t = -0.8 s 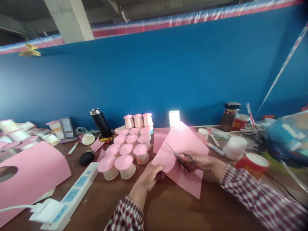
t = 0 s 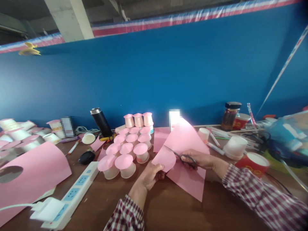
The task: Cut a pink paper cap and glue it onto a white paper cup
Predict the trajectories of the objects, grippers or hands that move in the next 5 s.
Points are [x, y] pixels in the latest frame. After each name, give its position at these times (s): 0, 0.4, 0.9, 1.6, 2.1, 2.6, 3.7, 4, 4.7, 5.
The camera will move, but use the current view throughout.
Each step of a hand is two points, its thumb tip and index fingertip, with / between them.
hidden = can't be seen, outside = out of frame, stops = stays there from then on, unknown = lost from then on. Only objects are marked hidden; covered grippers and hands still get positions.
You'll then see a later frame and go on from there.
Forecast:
black-handled scissors: [181, 157] [182, 157] [184, 158] [184, 156] [191, 157] [201, 152] [192, 146] [190, 147] [189, 149] [188, 150]
small rounded pink paper cutout: [164, 159] [164, 160] [167, 162] [161, 160] [148, 149] [156, 150] [173, 147] [175, 150] [175, 154] [174, 153]
large pink paper sheet: [187, 156] [188, 158] [187, 169] [206, 159] stops
left hand: [166, 166]/[166, 165] [165, 166]/[164, 164] [166, 170]/[168, 166] [159, 166]/[157, 169] [152, 156]/[149, 162] [159, 158]/[156, 162] [177, 154]/[176, 153] [180, 155]/[180, 153] [178, 153]/[176, 149] [179, 153]/[178, 150]
right hand: [180, 157]/[187, 165] [181, 160]/[183, 164] [185, 157]/[182, 164] [187, 165]/[184, 152] [195, 166]/[191, 154] [204, 158]/[203, 152] [187, 148]/[188, 143] [185, 151]/[186, 145] [183, 153]/[184, 146] [182, 155]/[183, 146]

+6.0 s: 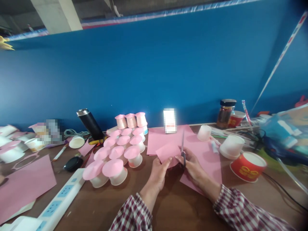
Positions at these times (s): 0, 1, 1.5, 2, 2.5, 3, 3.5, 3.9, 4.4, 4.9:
black-handled scissors: [183, 151] [182, 152] [182, 151] [182, 151] [182, 151] [182, 151] [182, 152] [182, 152] [176, 157] [172, 159]
small rounded pink paper cutout: [168, 155] [168, 155] [168, 155] [167, 155] [167, 156] [167, 156] [167, 156] [168, 156] [158, 153] [158, 152]
left hand: [172, 157]/[172, 154] [173, 157]/[174, 155] [173, 157]/[173, 155] [173, 157]/[173, 155] [173, 157]/[173, 155] [173, 157]/[174, 156] [173, 157]/[173, 155] [174, 157]/[173, 156] [164, 152]/[163, 150] [164, 152]/[162, 152]
right hand: [177, 157]/[178, 148] [176, 158]/[178, 147] [176, 157]/[178, 148] [176, 158]/[179, 147] [176, 158]/[178, 147] [176, 158]/[178, 147] [176, 157]/[178, 147] [176, 157]/[178, 147] [172, 161]/[169, 154] [169, 164]/[165, 158]

